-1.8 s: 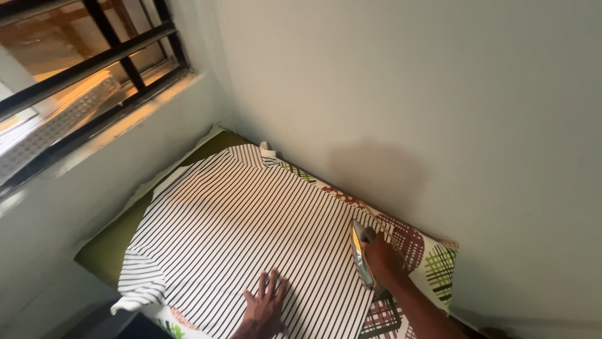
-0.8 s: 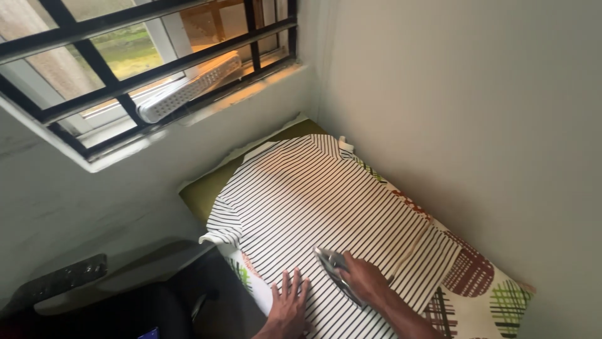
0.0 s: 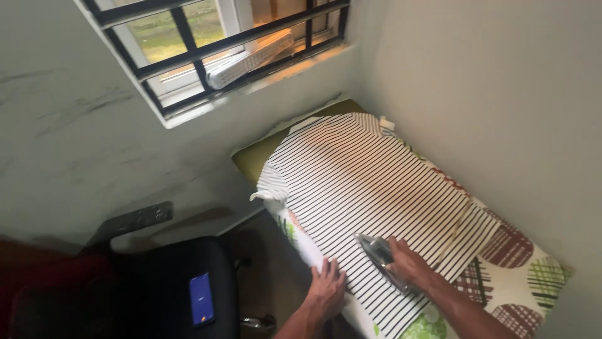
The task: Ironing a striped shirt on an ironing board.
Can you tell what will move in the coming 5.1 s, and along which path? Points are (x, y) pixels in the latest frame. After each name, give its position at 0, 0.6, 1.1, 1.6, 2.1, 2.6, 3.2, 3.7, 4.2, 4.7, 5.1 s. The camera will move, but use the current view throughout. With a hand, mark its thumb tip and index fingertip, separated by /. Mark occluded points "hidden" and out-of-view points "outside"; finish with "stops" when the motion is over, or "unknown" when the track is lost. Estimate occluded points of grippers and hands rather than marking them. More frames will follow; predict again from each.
grey and silver clothes iron: (382, 262) (385, 262) (380, 233) (381, 233) (398, 244) (459, 277) (512, 294) (477, 276) (433, 275) (444, 282) (455, 289)
left hand: (346, 303)/(341, 271) (344, 290)/(341, 259) (347, 294)/(343, 265) (338, 271)/(332, 252) (346, 251)/(342, 231) (368, 247)/(369, 230) (428, 280)/(438, 256) (403, 298)/(410, 266) (381, 295)/(394, 257) (385, 288)/(400, 256) (389, 287)/(406, 254)
right hand: (384, 267)/(387, 242) (384, 266)/(390, 241) (377, 237)/(381, 218) (374, 236)/(376, 220) (397, 248)/(405, 236) (466, 280)/(480, 278) (513, 297)/(519, 298) (472, 259)/(482, 270) (431, 253)/(430, 269) (439, 263)/(437, 270) (447, 268)/(448, 275)

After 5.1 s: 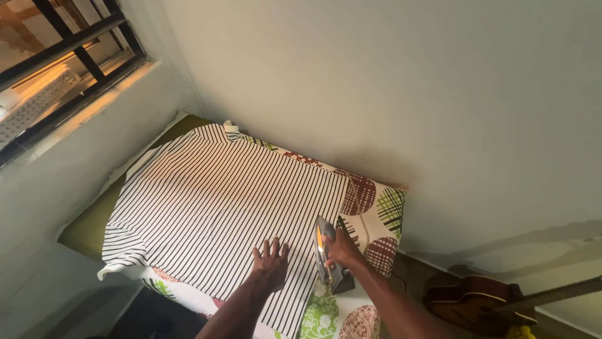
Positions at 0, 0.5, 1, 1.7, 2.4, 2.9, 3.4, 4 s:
grey and silver clothes iron: (328, 253) (361, 215) (381, 230) stops
white shirt with black stripes: (231, 210) (231, 210) (231, 210) (231, 210) (231, 210) (231, 210) (230, 205) (243, 188)
left hand: (281, 282)/(284, 243) (289, 277)/(293, 236) (305, 277)/(310, 235) (300, 271)/(297, 233) (182, 277)/(170, 249) (121, 265)/(115, 251) (124, 241)/(120, 244) (146, 201)/(147, 205)
right hand: (321, 236)/(327, 240) (367, 214)/(372, 212) (381, 237)/(385, 234) (339, 257)/(345, 256) (232, 260)/(236, 259) (173, 276)/(180, 269) (189, 283)/(195, 272) (226, 213)/(227, 208)

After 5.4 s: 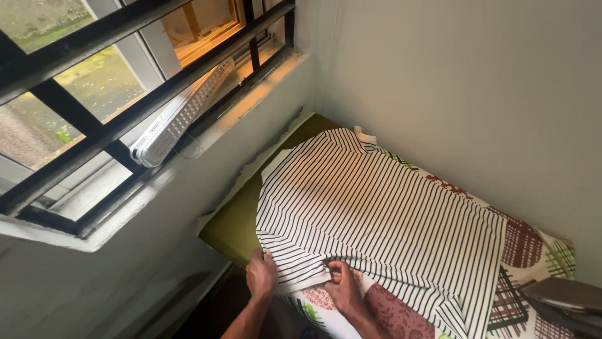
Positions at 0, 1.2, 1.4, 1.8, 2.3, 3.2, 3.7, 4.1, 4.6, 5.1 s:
left hand: (269, 253)/(263, 250) (336, 250)/(328, 246) (318, 248)/(317, 244) (315, 253)/(311, 246) (307, 270)/(310, 252) (326, 295)/(312, 255) (346, 317)/(341, 278) (396, 313)/(396, 277) (474, 319)/(480, 284) (520, 336)/(529, 300)
right hand: (328, 284)/(331, 267) (330, 277)/(335, 269) (331, 275)/(335, 279) (332, 277)/(337, 282) (336, 290)/(329, 270) (319, 300)/(330, 267) (361, 300)/(359, 276) (415, 301)/(414, 282) (515, 319)/(517, 307) (570, 330)/outside

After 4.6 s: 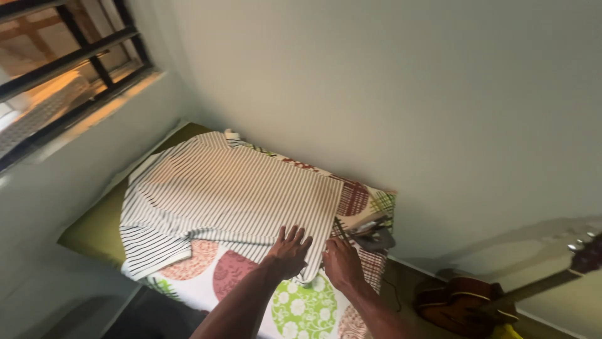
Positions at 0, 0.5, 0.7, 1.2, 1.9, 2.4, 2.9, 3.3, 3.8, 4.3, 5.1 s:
grey and silver clothes iron: (369, 231) (369, 231) (369, 231) (369, 222) (292, 183) (222, 218) (184, 234) (174, 257) (184, 249) (193, 248) (196, 252)
white shirt with black stripes: (235, 200) (235, 200) (235, 200) (235, 200) (235, 200) (235, 200) (235, 200) (225, 192) (189, 187) stops
left hand: (305, 266)/(309, 236) (340, 271)/(346, 240) (338, 270)/(342, 239) (321, 257)/(322, 227) (257, 244)/(251, 213) (197, 261)/(185, 232) (164, 275)/(150, 250) (149, 265)/(137, 265) (170, 266)/(173, 252) (176, 269)/(179, 252) (170, 269)/(173, 255)
right hand: (324, 254)/(327, 245) (375, 256)/(390, 262) (376, 247)/(395, 243) (375, 224)/(387, 220) (296, 180)/(303, 165) (227, 218)/(219, 196) (188, 230)/(185, 216) (174, 250)/(184, 243) (189, 242)/(200, 235) (202, 241)/(207, 234) (204, 242)/(207, 236)

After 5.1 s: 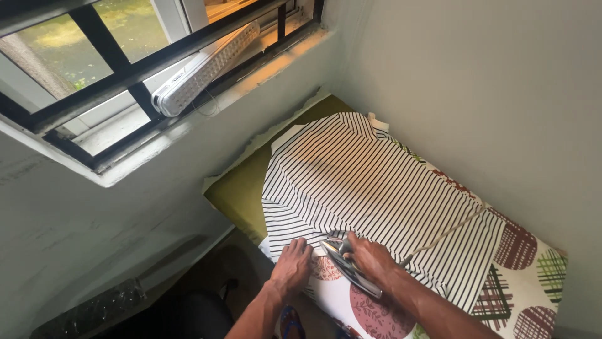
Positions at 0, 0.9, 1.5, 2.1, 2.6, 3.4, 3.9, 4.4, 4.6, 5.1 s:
grey and silver clothes iron: (350, 266) (324, 258) (322, 257) (312, 253) (309, 248) (327, 249) (313, 250) (314, 251) (306, 246) (294, 243)
left hand: (308, 267)/(311, 252) (284, 253)/(285, 242) (268, 204)/(259, 200) (267, 204)/(264, 206) (267, 202)/(266, 204) (273, 209)/(265, 213) (270, 210)/(266, 213) (269, 211)/(266, 214) (270, 208)/(265, 211) (265, 200)/(263, 203)
right hand: (348, 251)/(351, 245) (318, 246)/(331, 239) (318, 246)/(330, 241) (309, 243)/(322, 239) (310, 236)/(317, 234) (330, 243)/(330, 238) (313, 243)/(325, 238) (310, 242)/(325, 238) (303, 236)/(315, 233) (300, 233)/(306, 232)

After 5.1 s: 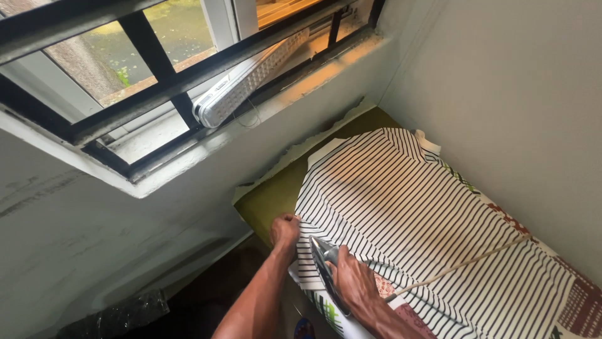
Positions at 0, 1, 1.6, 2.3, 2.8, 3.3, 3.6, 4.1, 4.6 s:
grey and silver clothes iron: (328, 271) (317, 251) (316, 252) (319, 260) (334, 287) (335, 290) (339, 290) (353, 293) (374, 306)
left hand: (299, 217)/(296, 219) (297, 232)/(294, 237) (310, 268)/(304, 274) (311, 279)/(311, 285) (311, 280)/(312, 284) (309, 284)/(310, 284) (307, 284)/(309, 284) (309, 283)/(310, 284) (306, 283)/(303, 279)
right hand: (336, 262)/(343, 261) (315, 240)/(327, 237) (316, 242)/(325, 237) (319, 253)/(325, 244) (340, 280)/(340, 270) (342, 277)/(340, 269) (347, 277)/(346, 270) (362, 280)/(363, 274) (373, 291)/(387, 289)

